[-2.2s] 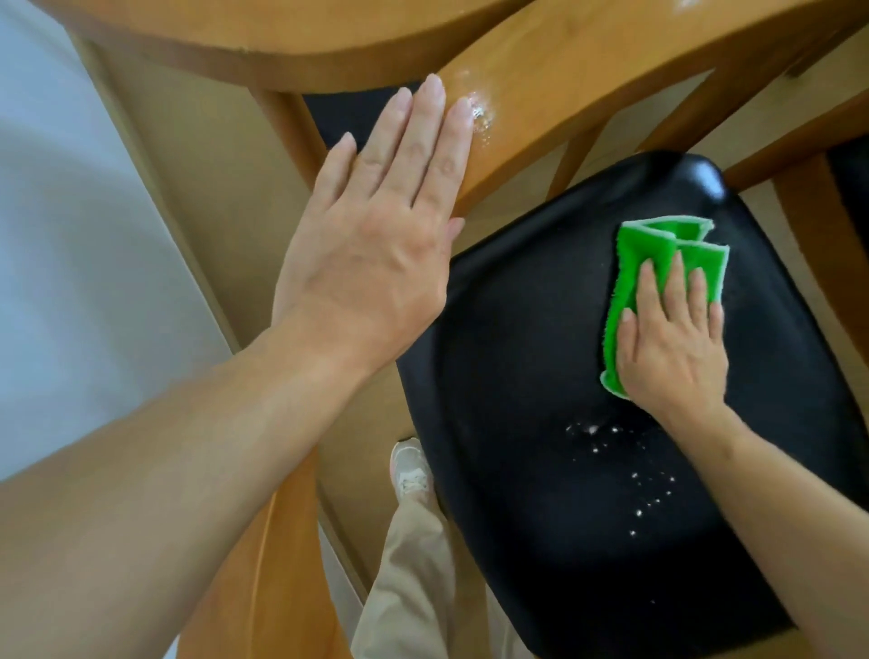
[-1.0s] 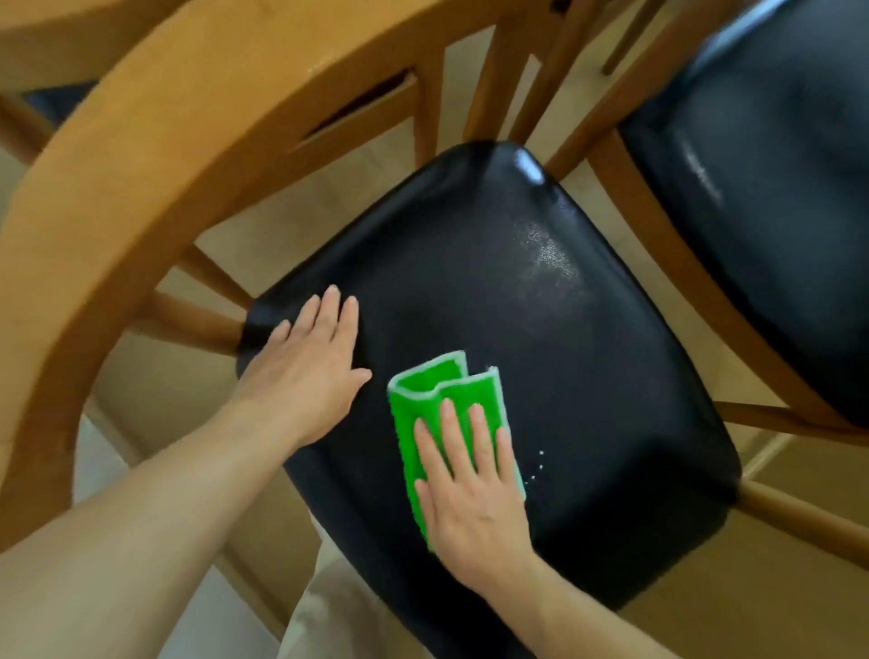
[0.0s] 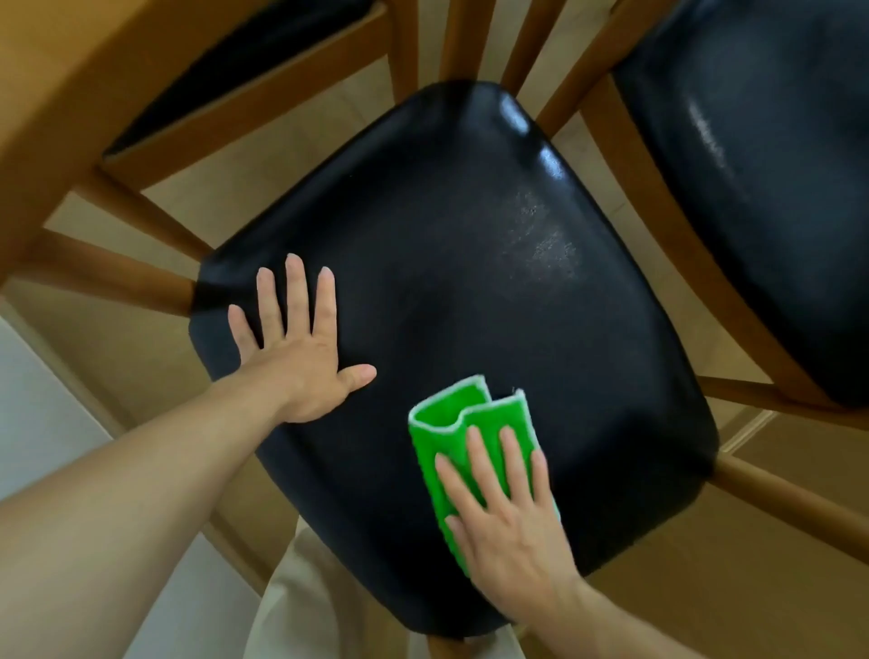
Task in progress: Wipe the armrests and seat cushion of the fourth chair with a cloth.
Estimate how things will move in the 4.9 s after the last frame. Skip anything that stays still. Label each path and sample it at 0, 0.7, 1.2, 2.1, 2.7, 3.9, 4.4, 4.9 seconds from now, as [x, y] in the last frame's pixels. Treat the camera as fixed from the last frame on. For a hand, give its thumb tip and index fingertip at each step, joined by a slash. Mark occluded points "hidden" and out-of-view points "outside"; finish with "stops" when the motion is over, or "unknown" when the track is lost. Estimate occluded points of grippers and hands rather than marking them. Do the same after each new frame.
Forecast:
green cleaning cloth: [481, 469] [537, 228] [385, 200] [437, 144] [284, 289] [484, 517] [503, 456] [534, 482]
left hand: [373, 368]/[316, 267] [373, 366]/[318, 268] [372, 363]/[317, 266] [346, 372]/[254, 314] [234, 436]/[169, 403] [397, 457]/[403, 414] [500, 451]/[508, 432] [554, 504]/[563, 434]
right hand: [454, 514]/[447, 452] [490, 229]/[533, 184] [362, 214]/[365, 163] [409, 130]/[422, 102] [250, 326]/[227, 277] [462, 582]/[433, 524] [500, 518]/[481, 441] [640, 377]/[625, 373]

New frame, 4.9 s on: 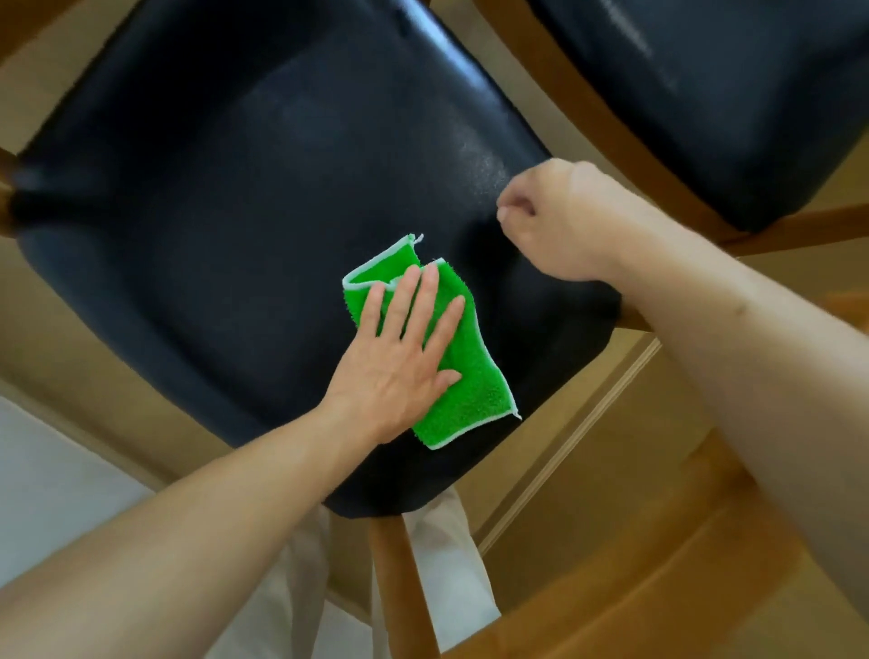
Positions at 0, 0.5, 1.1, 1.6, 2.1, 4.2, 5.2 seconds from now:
green cleaning cloth: [432, 342] [447, 422] [531, 358] [514, 386] [555, 348] hidden [372, 390]
left hand: [457, 362]/[452, 287] [464, 481]/[511, 417] [571, 390]/[603, 330] [520, 434]/[554, 375] [566, 386]/[595, 332] unknown
right hand: [503, 196]/[503, 209] [533, 172]/[525, 176] [627, 338]/[627, 332] [757, 405]/[752, 322] [745, 393]/outside unknown

